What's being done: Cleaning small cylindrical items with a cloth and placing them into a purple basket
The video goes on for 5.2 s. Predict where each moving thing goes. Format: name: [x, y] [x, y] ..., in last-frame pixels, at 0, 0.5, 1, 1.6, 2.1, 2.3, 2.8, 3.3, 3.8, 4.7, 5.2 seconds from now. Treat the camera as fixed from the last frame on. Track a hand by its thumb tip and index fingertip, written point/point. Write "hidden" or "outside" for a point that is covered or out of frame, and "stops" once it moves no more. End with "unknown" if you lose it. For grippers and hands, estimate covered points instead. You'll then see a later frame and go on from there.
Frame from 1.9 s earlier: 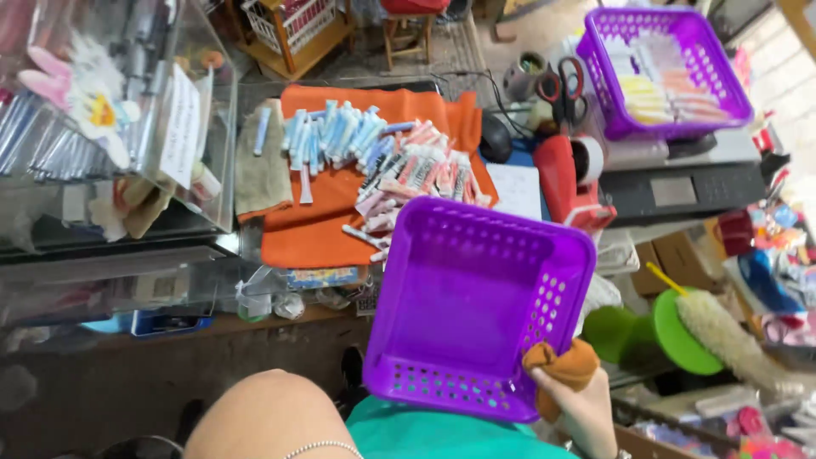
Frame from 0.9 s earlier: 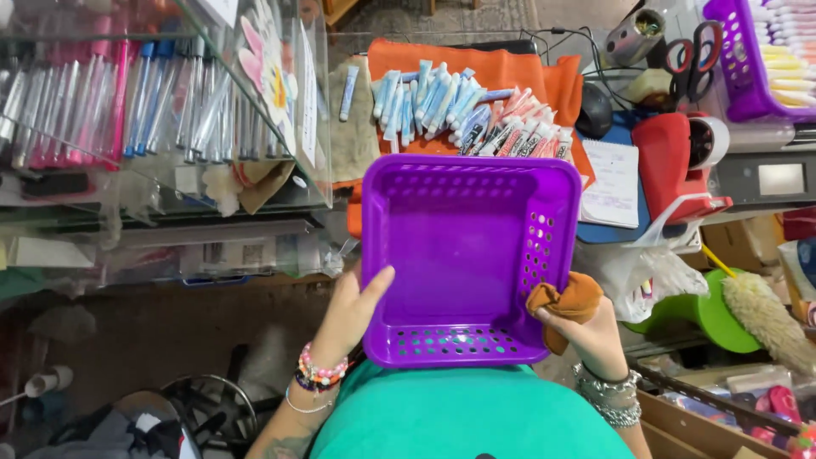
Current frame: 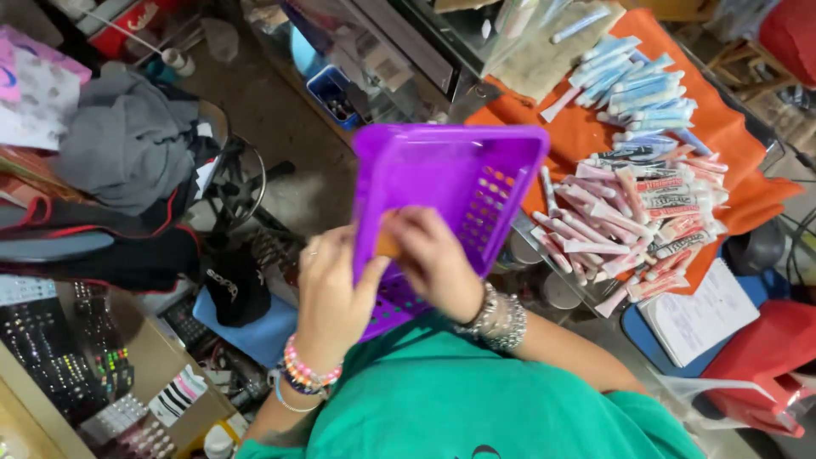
purple plastic basket: [440, 210] [435, 211] [680, 397] [579, 448] [586, 435] [595, 426] [629, 385] [630, 376] [678, 381] stops
small orange-brown cleaning cloth: [393, 236] [588, 321] outside outside outside outside [509, 458] outside [617, 453] [595, 428] [618, 445]
small pale pink tube: hidden hidden hidden [627, 305] [647, 305] [655, 305] [682, 285] [617, 359] [677, 401] [674, 434] [672, 452]
left hand: [389, 260]/[367, 233] [341, 241]/[347, 235] [609, 301]/[619, 277] [584, 326]/[589, 321] [624, 318]/[625, 311] [645, 302]/[645, 298] [670, 300]/[672, 290] [599, 366]/[631, 349] [650, 408]/[694, 382] [641, 438]/[643, 441] [632, 435]/[656, 431]
right hand: [404, 252]/[390, 223] [617, 335]/[575, 305] outside outside outside outside [557, 439]/[543, 457] [563, 444]/[552, 435] outside [573, 399]/[603, 401] [644, 437]/[640, 446]

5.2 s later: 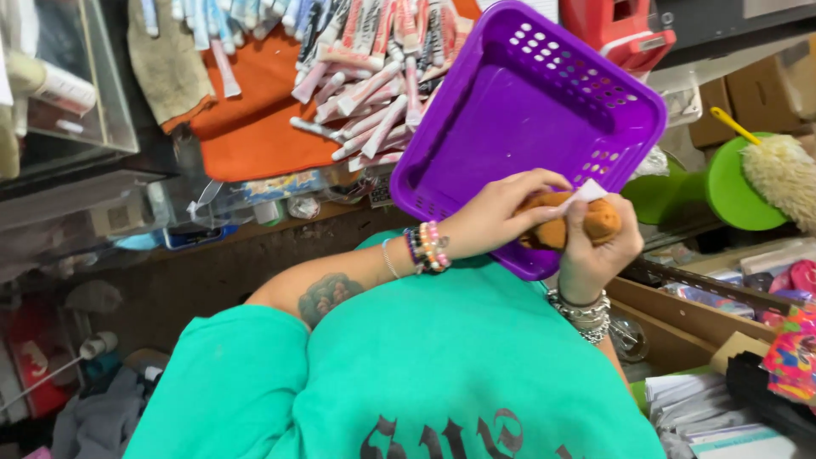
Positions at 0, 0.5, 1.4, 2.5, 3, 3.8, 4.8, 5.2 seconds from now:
purple plastic basket: [528, 138] [528, 138] [528, 138] [515, 150] [512, 148] [528, 148] stops
small orange-brown cleaning cloth: [567, 222] [661, 241] [624, 198] [536, 250] [524, 243] [585, 133] [775, 311] [523, 252]
small pale pink tube: [580, 198] [533, 214] [504, 238] [436, 201] stops
left hand: [561, 209]/[573, 181] [523, 206]/[517, 203] [506, 238]/[497, 224] [534, 272]/[525, 239] [547, 242]/[546, 240] [571, 108]/[573, 96] [562, 151]/[576, 127] [433, 127]/[444, 74]
right hand: [572, 196]/[582, 201] [676, 210]/[688, 211] [638, 218]/[668, 177] [591, 170]/[566, 176] [591, 167]/[562, 174] [680, 217]/[664, 211] [814, 317]/outside [526, 262]/[521, 235]

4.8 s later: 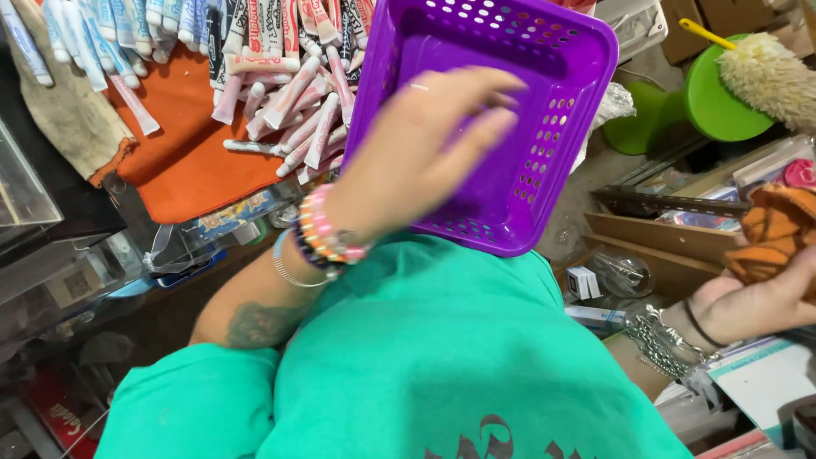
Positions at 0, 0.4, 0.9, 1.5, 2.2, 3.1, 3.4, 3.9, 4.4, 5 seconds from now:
purple plastic basket: [479, 121] [487, 119] [482, 115] [482, 114] [480, 104] stops
small orange-brown cleaning cloth: [778, 236] [502, 231] [488, 230] [585, 199] [647, 194] [636, 136] [617, 143] [560, 149] [458, 183] [670, 145]
small pale pink tube: [397, 199] [397, 199] [397, 199] [397, 199] [434, 197] [460, 220] stops
small pink tube with white cap: hidden hidden hidden hidden hidden [320, 157] [334, 157] [305, 178] [428, 178] [475, 190]
left hand: [511, 124]/[524, 92] [380, 117]/[375, 57] [383, 118]/[384, 57] [383, 117]/[379, 55] [433, 197]/[427, 197] [271, 179]/[265, 165] [341, 181]/[319, 177] [320, 191]/[308, 187] [429, 198]/[429, 190] [460, 188]/[457, 194]
right hand: outside [507, 240]/[497, 213] [482, 236]/[497, 219] [632, 184]/[612, 158] [690, 191]/[722, 192] [666, 163]/[666, 127] [641, 164]/[636, 122] [590, 172]/[591, 129] [474, 222]/[487, 174] [678, 133]/[711, 109]

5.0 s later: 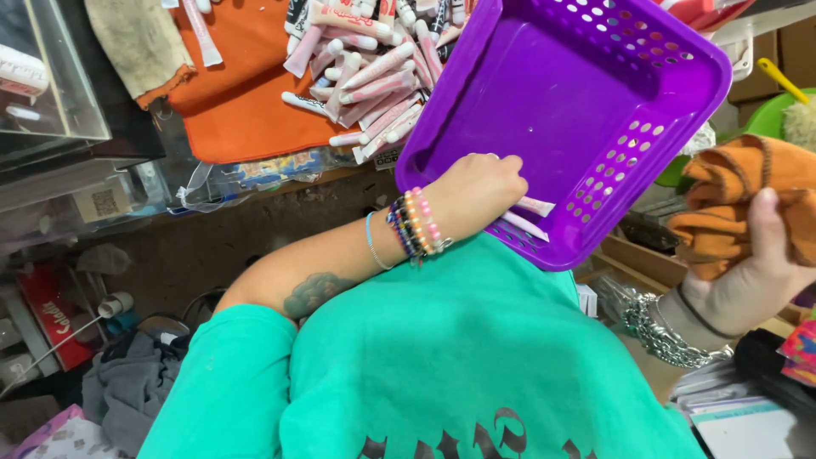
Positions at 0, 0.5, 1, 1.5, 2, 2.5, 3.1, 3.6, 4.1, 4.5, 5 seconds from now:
purple plastic basket: [564, 121] [564, 121] [564, 121] [563, 112] [599, 107] [644, 180] [605, 225] [679, 194] [750, 113] [704, 93] [696, 96]
small orange-brown cleaning cloth: [746, 204] [612, 259] [634, 256] [613, 262] [644, 263] [665, 320] [599, 360] [698, 342] outside [802, 247] [787, 247]
small pink tube with white cap: [530, 204] [590, 214] [529, 207] [276, 48] stops
small pink tube with white cap: hidden hidden hidden hidden [444, 132] [438, 130] [436, 134] [440, 140] [437, 149] [438, 163] [396, 195]
small bunch of pink tubes: hidden hidden hidden hidden [408, 127] [408, 127] [410, 124] [411, 131] [418, 142] [420, 159] [381, 190]
left hand: [507, 193]/[503, 198] [549, 211]/[548, 208] [514, 193]/[508, 198] [396, 217]/[390, 215] [440, 169]/[442, 154] [404, 138]/[431, 123] [383, 122]/[429, 110] [425, 146]/[440, 128] [408, 136]/[432, 126] [417, 153]/[426, 143] [393, 193]/[407, 176]
right hand: [760, 195]/[802, 178] [609, 230]/[605, 234] [628, 221]/[628, 219] [609, 234]/[599, 206] [628, 243]/[632, 210] [650, 295]/[668, 259] [590, 335]/[600, 324] [685, 319]/[711, 274] [801, 250]/[804, 198] [765, 254]/[791, 207] [758, 229]/[782, 174]

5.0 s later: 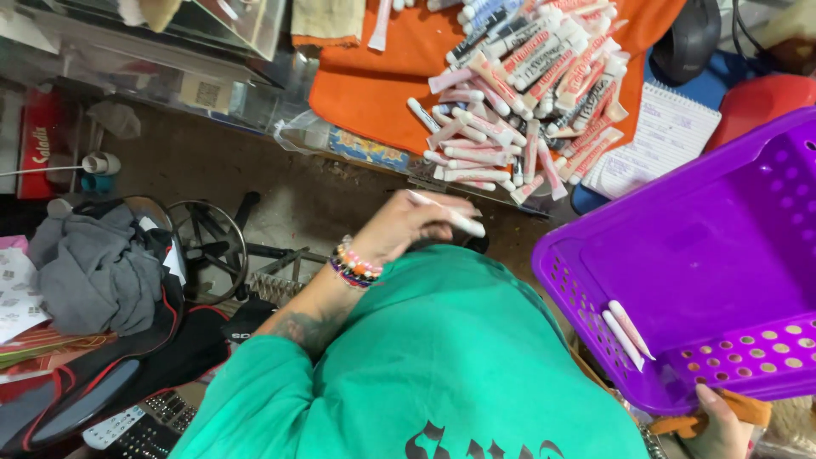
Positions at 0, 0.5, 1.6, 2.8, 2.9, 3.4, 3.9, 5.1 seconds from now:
purple plastic basket: [708, 268] [666, 151] outside [398, 5] stops
small orange-brown cleaning cloth: [714, 413] [715, 330] [559, 31] [568, 209] [558, 216] [513, 225] [494, 242] [474, 266]
small pink tube with white cap: [449, 214] [380, 111] [387, 124] [560, 210] [550, 218] [515, 214] [471, 209] [452, 216]
small bunch of pink tubes: [440, 204] [387, 79] [375, 95] stops
left hand: [451, 212]/[466, 205] [383, 109]/[383, 69] [378, 140]/[369, 124] [534, 255]/[580, 147] [523, 260]/[590, 154] [490, 256]/[552, 183] [445, 257]/[509, 159] [454, 271]/[489, 139]
right hand: [701, 389]/[736, 357] [700, 299]/[699, 286] outside/[536, 8] [550, 231]/[545, 187] [541, 240]/[538, 194] [510, 202]/[536, 143] [497, 221]/[477, 206] [458, 267]/[484, 245]

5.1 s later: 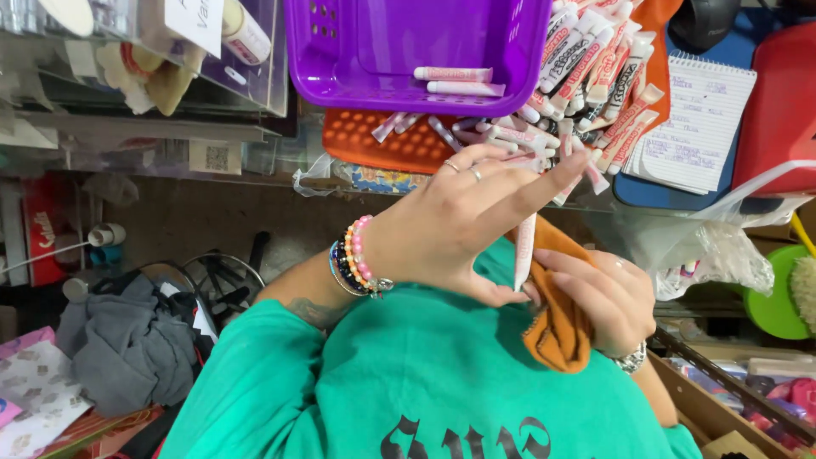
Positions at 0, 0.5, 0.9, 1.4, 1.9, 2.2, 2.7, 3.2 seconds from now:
small orange-brown cleaning cloth: [556, 296] [548, 289] [557, 282] [582, 284] [579, 267] [612, 269] [636, 280] [650, 295]
small pink tube with white cap: [524, 249] [521, 228] [538, 237] [556, 232] [513, 186] [443, 53] [458, 53] [469, 70]
left hand: [535, 305]/[569, 169] [543, 285]/[552, 149] [553, 280]/[543, 173] [506, 225]/[515, 206] [478, 170]/[478, 158] [418, 52]/[412, 44] [442, 77]/[432, 64] [444, 69]/[467, 55]
right hand: [537, 299]/[564, 272] [533, 281]/[547, 261] [545, 270]/[554, 262] [592, 251]/[564, 259] [586, 246]/[569, 249] [625, 246]/[606, 247] [659, 259]/[639, 256] [674, 277]/[657, 269]

